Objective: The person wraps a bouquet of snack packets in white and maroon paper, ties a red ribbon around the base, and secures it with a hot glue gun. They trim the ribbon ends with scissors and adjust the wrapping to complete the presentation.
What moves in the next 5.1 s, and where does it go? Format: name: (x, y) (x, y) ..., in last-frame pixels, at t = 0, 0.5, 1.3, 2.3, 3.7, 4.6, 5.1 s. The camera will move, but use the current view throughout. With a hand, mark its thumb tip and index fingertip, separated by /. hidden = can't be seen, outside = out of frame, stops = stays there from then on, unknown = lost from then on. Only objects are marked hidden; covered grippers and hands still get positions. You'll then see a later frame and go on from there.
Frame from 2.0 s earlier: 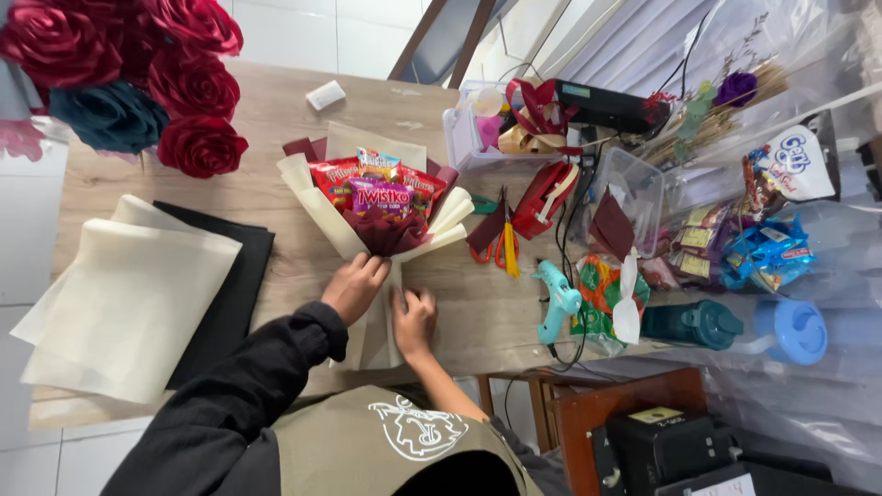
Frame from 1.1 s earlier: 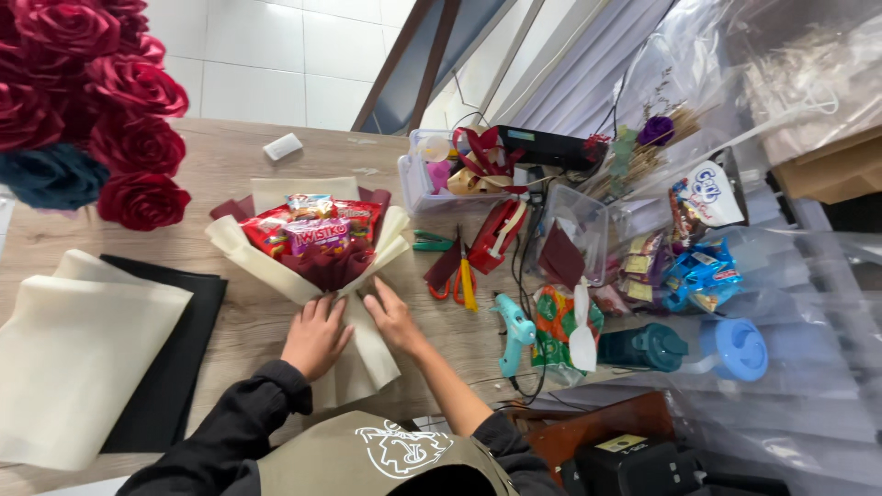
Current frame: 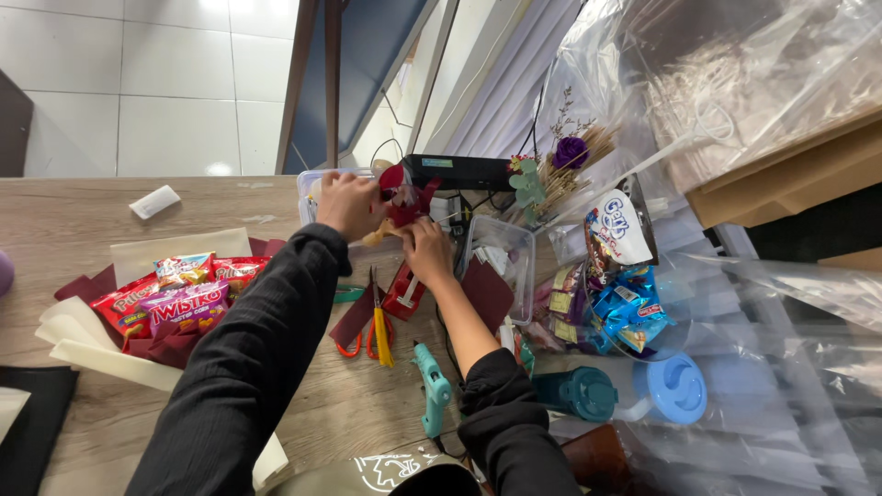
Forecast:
snack bouquet in white and maroon paper: (172, 328) (172, 328) (172, 328) (172, 328) (172, 328) (172, 328) (183, 352)
dark red satin ribbon: (404, 193) (382, 173) (133, 438) (52, 456) outside (13, 454) (11, 450)
left hand: (382, 208)/(371, 201) (365, 161)/(376, 163) (68, 458)/(80, 397) (36, 442)/(46, 444) (148, 440)/(158, 434) (175, 430)/(179, 430) (182, 437)/(167, 446)
right hand: (404, 235)/(407, 234) (353, 241)/(355, 199) (175, 450)/(135, 416) (166, 465)/(160, 441) (186, 423)/(187, 410) (244, 400)/(250, 395) (251, 394)/(215, 377)

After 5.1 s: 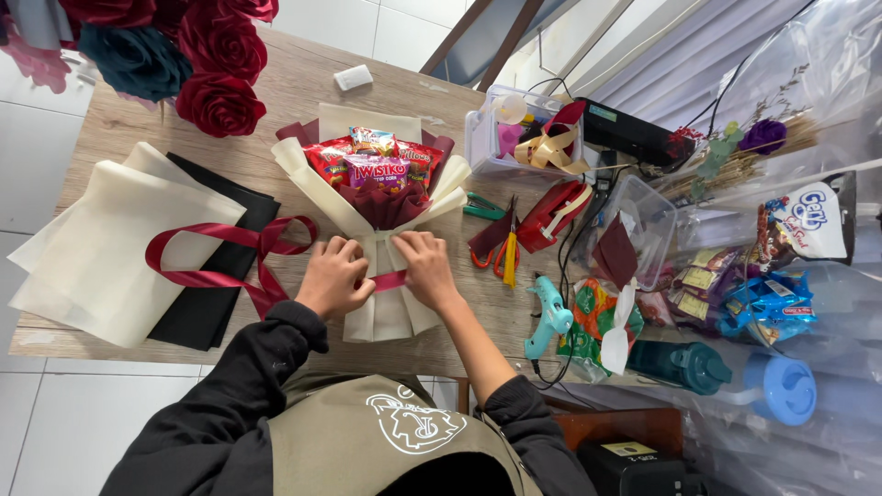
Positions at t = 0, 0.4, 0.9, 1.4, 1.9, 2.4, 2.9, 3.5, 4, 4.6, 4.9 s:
snack bouquet in white and maroon paper: (378, 211) (381, 207) (378, 206) (377, 207) (374, 207) (370, 199) (364, 197) (378, 213) stops
teal hot glue gun: (550, 316) (550, 316) (550, 316) (550, 316) (550, 316) (550, 316) (553, 315) (493, 268) (425, 245) (417, 239) (418, 238)
left hand: (364, 279)/(353, 282) (382, 277)/(379, 245) (381, 279)/(373, 246) (382, 282)/(377, 245) (395, 283)/(390, 241) (413, 261)/(394, 252) (482, 340)/(484, 320) (377, 275)/(382, 249) (383, 293)/(368, 292) (398, 292)/(388, 265) (398, 292)/(388, 264)
right hand: (414, 265)/(391, 241) (395, 259)/(385, 244) (395, 264)/(388, 244) (425, 274)/(396, 252) (459, 279)/(448, 263) (494, 316)/(491, 302) (530, 330)/(552, 325) (470, 276)/(473, 272) (414, 258)/(420, 273) (405, 252)/(421, 267) (406, 250)/(423, 267)

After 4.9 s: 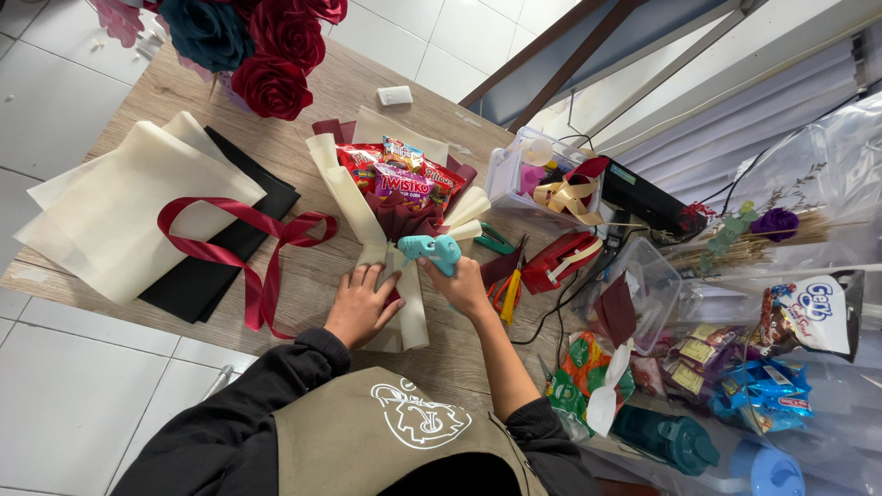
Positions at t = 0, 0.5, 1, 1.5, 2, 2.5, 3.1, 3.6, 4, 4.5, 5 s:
dark red satin ribbon: (265, 230) (265, 231) (264, 231) (277, 233) (289, 237) (270, 231) (270, 231) (269, 231) (278, 250) (277, 256) (262, 260)
teal hot glue gun: (434, 252) (432, 253) (457, 261) (545, 347) (540, 354) stops
left hand: (402, 302)/(398, 273) (402, 303)/(398, 274) (400, 304)/(398, 273) (436, 320)/(443, 316) (425, 323)/(457, 311) (365, 297)/(353, 277) (363, 276)/(359, 275) (319, 322)/(327, 315) (343, 350)/(363, 352) (316, 369)/(321, 372) (309, 325)/(318, 323)
right hand: (420, 262)/(433, 282) (418, 262)/(436, 282) (439, 265)/(439, 280) (530, 341)/(537, 351) (516, 369)/(518, 374) (423, 288)/(429, 282) (426, 271)/(429, 259) (428, 275)/(426, 257) (367, 368)/(374, 355) (429, 401)/(428, 395) (465, 342)/(457, 336)

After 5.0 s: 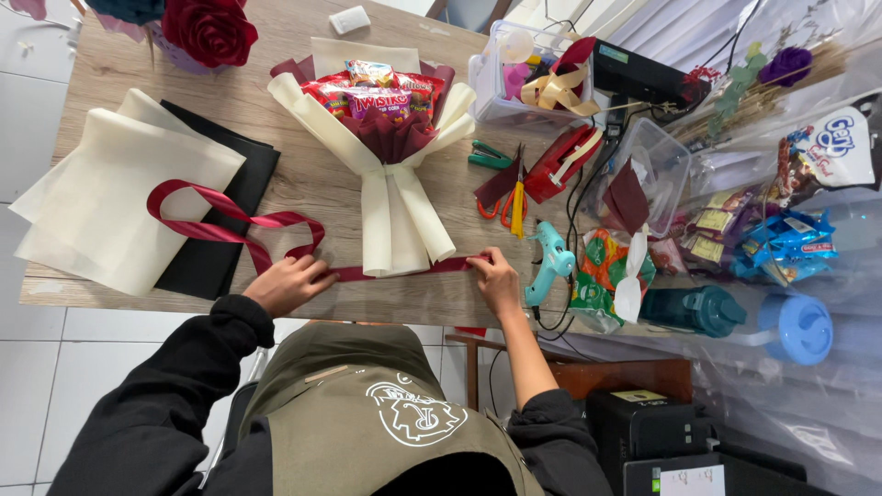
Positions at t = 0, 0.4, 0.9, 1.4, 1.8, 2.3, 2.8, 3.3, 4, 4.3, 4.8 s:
snack bouquet in white and maroon paper: (382, 142) (382, 142) (382, 142) (382, 142) (382, 142) (387, 161) (385, 163) (385, 163) (385, 163) (386, 158) (383, 170)
dark red satin ribbon: (255, 227) (229, 202) (315, 171) (306, 159) (248, 196) (255, 236) (226, 227) (300, 178) (218, 218) (242, 234) (242, 234)
left hand: (321, 281)/(329, 278) (304, 204)/(304, 207) (293, 168)/(292, 165) (279, 166)/(277, 143) (371, 173)/(291, 139) (403, 222)/(328, 175) (312, 192)/(295, 172) (280, 176)/(266, 159) (321, 205)/(305, 204) (355, 222)/(349, 222) (361, 244)/(349, 234)
right hand: (477, 266)/(468, 263) (479, 208)/(469, 204) (469, 177)/(459, 166) (456, 169)/(478, 169) (449, 177)/(455, 180) (455, 183)/(457, 188) (449, 203)/(453, 208) (445, 203)/(451, 207) (429, 211)/(432, 218) (390, 218)/(400, 214) (391, 234)/(401, 227)

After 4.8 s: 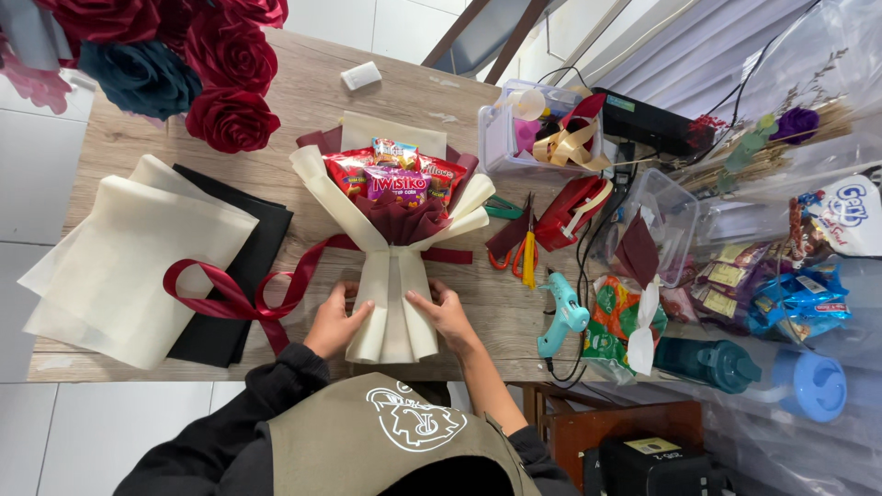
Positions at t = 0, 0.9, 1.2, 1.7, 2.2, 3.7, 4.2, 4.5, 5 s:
left hand: (372, 302)/(360, 289) (406, 300)/(403, 277) (409, 303)/(404, 279) (402, 303)/(400, 289) (398, 304)/(392, 294) (403, 291)/(400, 249) (404, 288)/(398, 250) (408, 287)/(402, 250) (415, 290)/(405, 251)
right hand: (404, 293)/(412, 282) (460, 259)/(467, 260) (438, 263)/(442, 260) (407, 260)/(407, 254) (402, 258)/(400, 252) (431, 282)/(417, 257) stops

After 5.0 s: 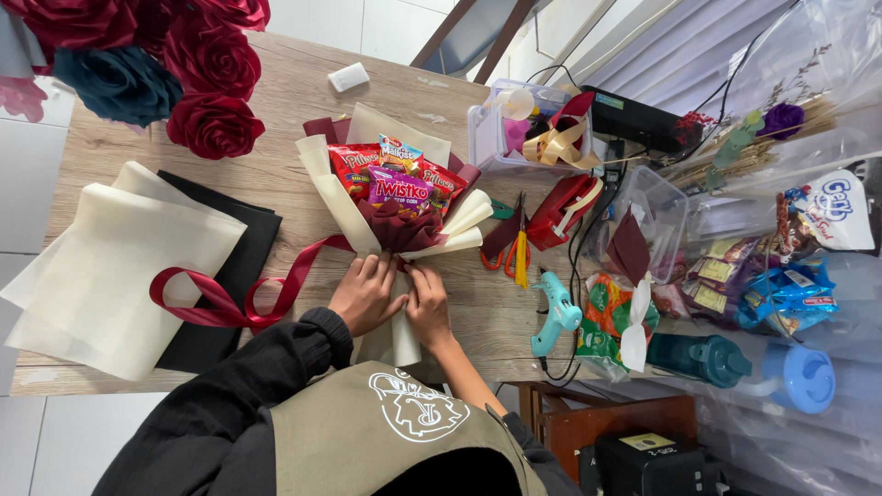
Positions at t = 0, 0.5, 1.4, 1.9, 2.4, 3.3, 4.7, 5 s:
dark red satin ribbon: (248, 316) (248, 316) (249, 316) (247, 316) (248, 315) (249, 316) (200, 288) (200, 285)
left hand: (407, 296)/(397, 256) (402, 294)/(395, 257) (400, 293)/(383, 255) (391, 292)/(374, 253) (393, 294)/(386, 258) (405, 295)/(398, 254) (323, 228)/(318, 228) (322, 227)/(315, 228)
right hand: (418, 287)/(404, 265) (419, 288)/(406, 262) (414, 282)/(409, 260) (408, 286)/(407, 258) (403, 288)/(393, 252) (421, 291)/(410, 256) (384, 281)/(385, 251) (388, 283)/(386, 254)

